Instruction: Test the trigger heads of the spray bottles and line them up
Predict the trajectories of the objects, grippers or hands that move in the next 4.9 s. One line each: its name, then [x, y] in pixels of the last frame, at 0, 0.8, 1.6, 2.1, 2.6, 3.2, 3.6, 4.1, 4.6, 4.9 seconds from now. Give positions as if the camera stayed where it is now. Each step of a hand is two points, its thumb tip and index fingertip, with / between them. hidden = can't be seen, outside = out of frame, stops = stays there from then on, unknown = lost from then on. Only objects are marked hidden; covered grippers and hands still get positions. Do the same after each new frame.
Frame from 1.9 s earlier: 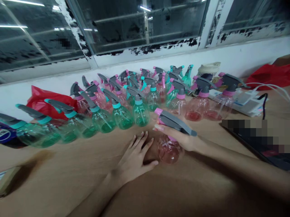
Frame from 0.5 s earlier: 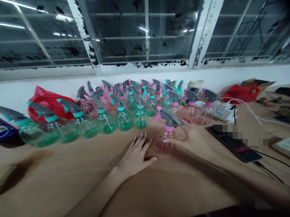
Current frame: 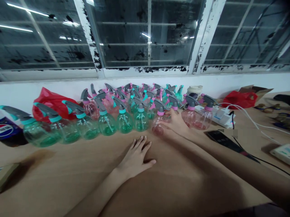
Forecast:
pink spray bottle with grey trigger head: [159, 120] [159, 114] stops
pink spray bottle with grey trigger head: [174, 107] [174, 107] [179, 114] [197, 135] [189, 133] [182, 128] stops
right hand: [157, 122]/[164, 115] [167, 118]/[170, 111] [172, 114]/[179, 112] [184, 136]/[184, 122] [176, 126]/[177, 131] [169, 120]/[172, 128] [169, 122]/[168, 126] [169, 122]/[171, 127] stops

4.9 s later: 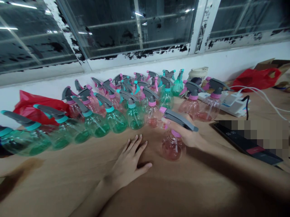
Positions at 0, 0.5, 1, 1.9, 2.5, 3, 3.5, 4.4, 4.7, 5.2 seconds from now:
right hand: [163, 121]/[167, 130] [163, 124]/[164, 126] [163, 123]/[165, 128] [163, 124]/[161, 123] [162, 124]/[161, 124] [163, 123]/[166, 128] [163, 124]/[161, 123] [161, 123]/[169, 129] [161, 124]/[164, 127] [162, 132]/[174, 131]

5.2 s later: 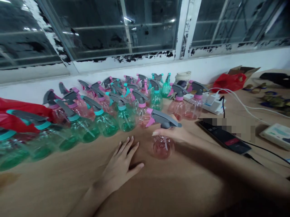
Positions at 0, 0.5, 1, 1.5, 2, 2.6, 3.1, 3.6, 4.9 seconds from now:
pink spray bottle with grey trigger head: [163, 136] [164, 138] [164, 116] [161, 108] stops
darker pink spray bottle with grey trigger head: [178, 104] [178, 104] [178, 104] [178, 104] [178, 104] [182, 105] [196, 138] [197, 144] [156, 134]
right hand: [152, 132]/[163, 131] [164, 146]/[162, 129] [161, 118]/[166, 107] [158, 110]/[163, 103] [180, 106]/[179, 105] [176, 107]/[183, 103] [181, 142]/[187, 127] [179, 128]/[176, 120] [147, 122]/[150, 125]

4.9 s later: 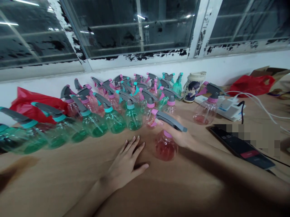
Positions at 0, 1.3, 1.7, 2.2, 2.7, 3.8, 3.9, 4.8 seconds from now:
right hand: [156, 124]/[157, 126] [157, 126]/[152, 121] [157, 126]/[159, 131] [157, 127]/[158, 134] [156, 129]/[154, 128] [156, 128]/[159, 132] [156, 129]/[157, 131] [157, 128]/[160, 136]

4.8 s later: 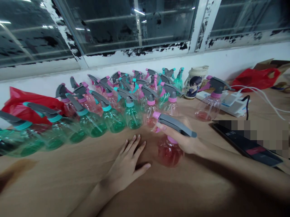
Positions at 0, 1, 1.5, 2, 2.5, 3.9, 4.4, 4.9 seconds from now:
darker pink spray bottle with grey trigger head: [171, 143] [170, 142] [171, 142] [172, 143] hidden [197, 108] [190, 102] [192, 102]

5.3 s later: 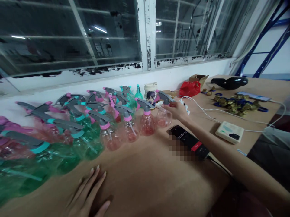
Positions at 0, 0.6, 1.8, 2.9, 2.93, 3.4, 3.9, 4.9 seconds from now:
pink spray bottle with grey trigger head: [164, 112] [140, 156] [127, 167] [121, 170] stops
left hand: [106, 200]/[103, 174] [111, 202]/[107, 175] [111, 205]/[107, 177] [86, 196]/[99, 188] [85, 196]/[98, 191] [87, 195]/[98, 193] [86, 197]/[91, 202] [87, 197]/[92, 201]
right hand: [163, 105]/[165, 109] [138, 154]/[140, 140] [118, 156]/[115, 154] [107, 161]/[106, 155] [107, 161]/[106, 155] [107, 162]/[107, 154] [107, 158]/[116, 158] [108, 161]/[106, 153]

